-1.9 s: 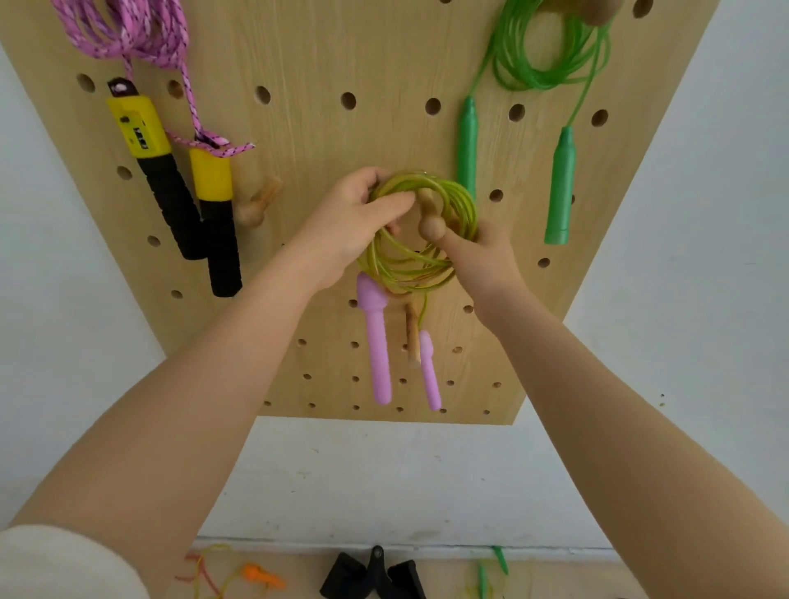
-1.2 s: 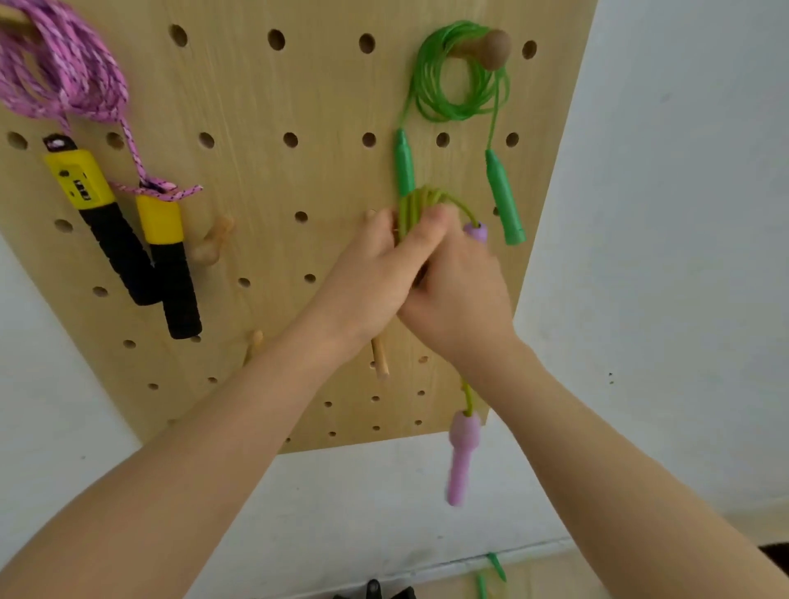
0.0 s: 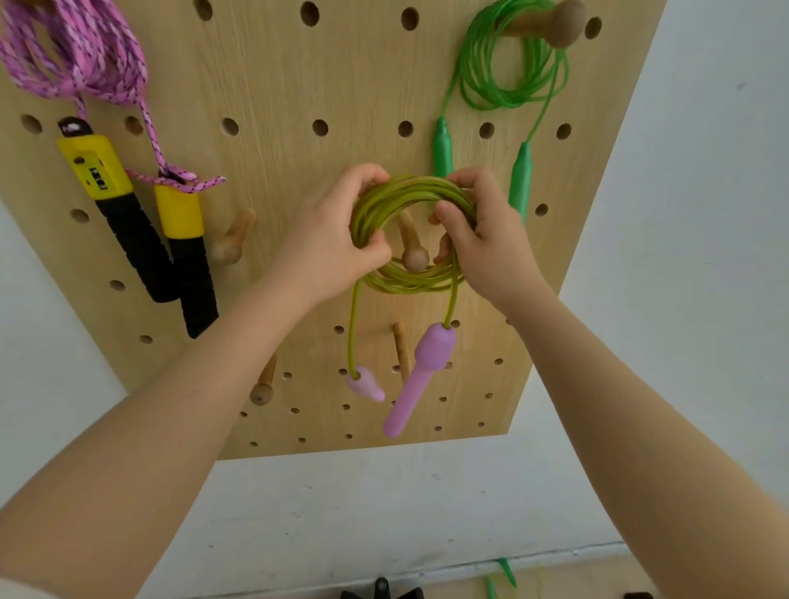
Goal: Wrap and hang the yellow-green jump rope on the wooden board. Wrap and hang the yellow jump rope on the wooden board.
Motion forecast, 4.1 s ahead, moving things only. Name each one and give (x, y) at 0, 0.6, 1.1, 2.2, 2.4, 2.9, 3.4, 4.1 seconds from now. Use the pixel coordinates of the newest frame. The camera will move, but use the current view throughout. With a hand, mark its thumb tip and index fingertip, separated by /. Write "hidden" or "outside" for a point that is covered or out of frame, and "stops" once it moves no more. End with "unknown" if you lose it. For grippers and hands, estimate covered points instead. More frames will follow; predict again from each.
yellow-green jump rope with pink handles: (407, 274) (397, 260) (403, 270) hidden hidden hidden hidden hidden
yellow jump rope with green handles: (501, 584) (501, 584) (501, 584) (501, 584) (501, 584) outside outside (584, 558)
left hand: (379, 232)/(386, 173) (380, 233)/(392, 188) (391, 248)/(384, 162) (525, 540)/(521, 526) (506, 574)/(505, 562) outside outside (552, 524)/(565, 555)
right hand: (441, 201)/(441, 190) (421, 225)/(430, 167) (418, 259)/(448, 196) (594, 567)/(591, 574) outside outside outside (582, 581)/(605, 586)

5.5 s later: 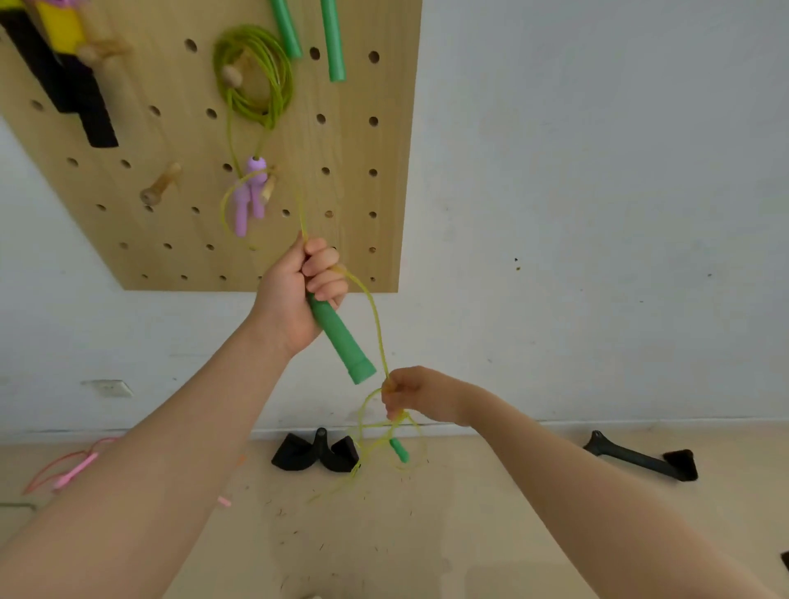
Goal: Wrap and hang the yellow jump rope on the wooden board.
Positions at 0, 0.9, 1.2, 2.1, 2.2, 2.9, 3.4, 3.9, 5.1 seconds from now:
yellow jump rope with green handles: (380, 346) (401, 363) (410, 353) (423, 312) (411, 333) (424, 362) (386, 335) (399, 346) (419, 325)
left hand: (312, 235)/(315, 250) (380, 326)/(377, 342) (374, 312)/(376, 328) (345, 339)/(341, 367) (350, 336)/(357, 360) (417, 321)/(419, 328) (327, 330)/(331, 321) (384, 308)/(394, 301) (396, 318)/(387, 323)
right hand: (384, 401)/(386, 407) (433, 319)/(425, 321) (445, 296)/(463, 322) (497, 264)/(495, 261) (492, 262)/(475, 276) (430, 296)/(414, 314) (479, 304)/(480, 302) (415, 326)/(417, 340) (417, 322)/(428, 314)

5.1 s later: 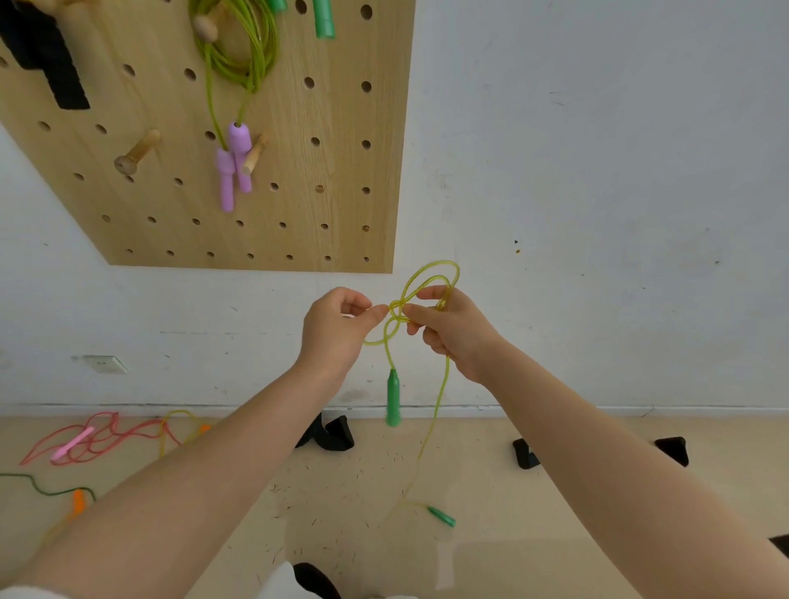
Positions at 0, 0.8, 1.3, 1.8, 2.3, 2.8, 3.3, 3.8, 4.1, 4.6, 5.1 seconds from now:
yellow jump rope with green handles: (407, 309) (415, 304) (397, 313) (411, 333) (408, 327) (389, 324) (360, 348) (379, 380) (428, 371) (405, 281) (340, 296)
left hand: (383, 301)/(373, 306) (388, 304)/(396, 309) (377, 306)/(381, 305) (382, 342)/(389, 346) (376, 320)/(390, 322) (366, 327)/(365, 337) (334, 325)/(328, 338) (301, 360)/(297, 363) (396, 296)/(414, 261) (301, 269)/(299, 298) (202, 280)/(193, 295)
right hand: (405, 306)/(417, 297) (410, 301)/(441, 301) (412, 301)/(406, 317) (470, 277)/(465, 297) (410, 347)/(424, 326) (469, 283)/(473, 298) (482, 303)/(471, 305) (467, 284)/(456, 288) (396, 330)/(394, 341) (450, 294)/(464, 303) (404, 310)/(404, 316)

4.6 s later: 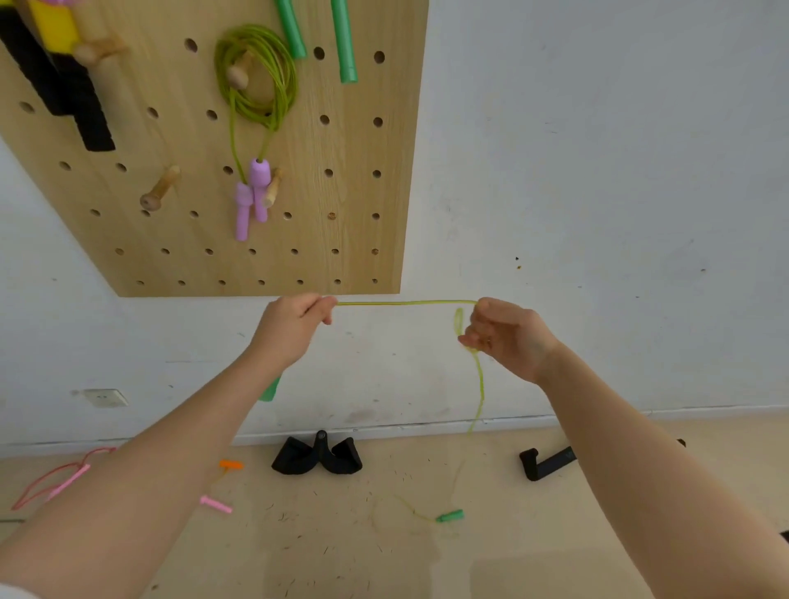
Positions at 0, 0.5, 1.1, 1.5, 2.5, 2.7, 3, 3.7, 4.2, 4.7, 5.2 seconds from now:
yellow jump rope with green handles: (432, 303) (365, 320) (283, 350) (260, 372) (216, 375) (186, 383) (221, 391) (285, 396) (352, 416) (337, 471) (300, 443)
left hand: (330, 296)/(329, 324) (229, 310)/(223, 325) (170, 335)/(170, 344) (156, 343)/(161, 342) (166, 290)/(198, 278) (214, 323)/(238, 295) (227, 324)/(231, 372) (297, 336)/(312, 306) (337, 366)/(379, 383) (360, 423)/(392, 419) (276, 384)/(333, 395)
right hand: (475, 313)/(489, 322) (426, 330)/(426, 336) (377, 366)/(370, 366) (389, 389)/(373, 396) (252, 398)/(263, 419) (196, 390)/(212, 410) (214, 345)/(233, 338) (300, 407)/(315, 410) (383, 382)/(379, 398) (356, 443)/(377, 449) (364, 450)/(341, 464)

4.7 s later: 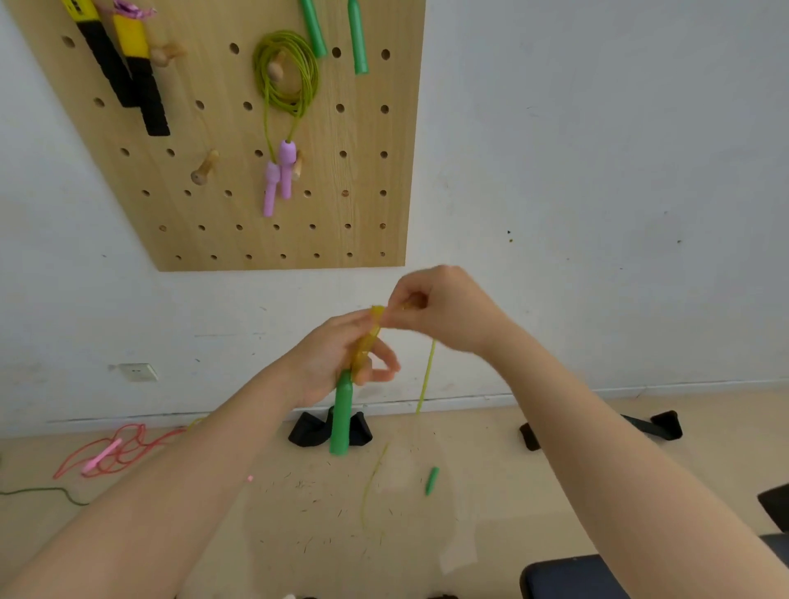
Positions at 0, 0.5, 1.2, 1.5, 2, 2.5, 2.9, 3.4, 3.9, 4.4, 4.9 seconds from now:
yellow jump rope with green handles: (364, 346) (337, 326) (378, 334) (333, 318) (367, 341) (357, 354) (371, 312) (340, 366) (345, 308) (370, 350) (339, 328)
left hand: (379, 316)/(403, 320) (321, 278)/(362, 284) (372, 281)/(425, 318) (328, 273)/(328, 261) (362, 284)/(425, 306) (378, 315)/(400, 317) (370, 265)/(428, 267) (361, 325)/(384, 330) (333, 260)/(374, 259) (368, 306)/(414, 352) (341, 285)/(356, 275)
right hand: (379, 317)/(394, 322) (383, 339)/(366, 351) (393, 293)/(402, 304) (368, 388)/(349, 379) (396, 307)/(393, 322) (377, 339)/(385, 350) (399, 316)/(391, 341) (384, 326)/(393, 333) (371, 350)/(367, 376) (400, 307)/(406, 316) (375, 379)/(357, 373)

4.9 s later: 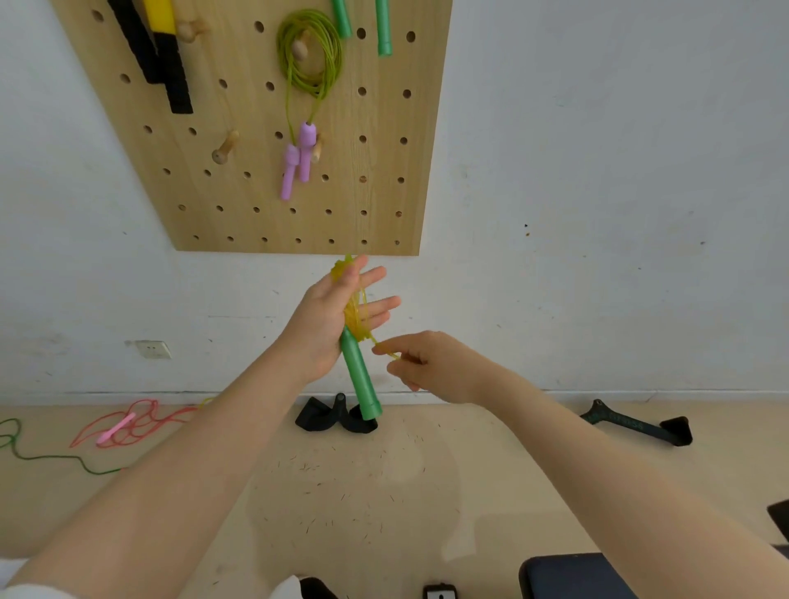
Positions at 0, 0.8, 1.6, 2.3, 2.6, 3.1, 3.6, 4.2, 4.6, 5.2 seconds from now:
yellow jump rope with green handles: (354, 309) (388, 362) (378, 328) (397, 319) (391, 307) (375, 269) (280, 202) (178, 87) (186, 33) (203, 41)
left hand: (358, 266)/(372, 258) (419, 300)/(390, 344) (362, 305)/(372, 313) (388, 274)/(415, 281) (394, 287)/(409, 285) (372, 266)/(364, 269) (273, 194)/(286, 191) (166, 69)/(171, 79) (166, 13)/(170, 1) (185, 26)/(188, 29)
right hand: (387, 361)/(369, 355) (390, 330)/(390, 342) (454, 323)/(426, 304) (411, 336)/(407, 318) (416, 282)/(404, 278) (401, 253)/(368, 262) (325, 182)/(292, 222) (194, 74)/(191, 89) (200, 21)/(204, 19) (217, 17)/(225, 19)

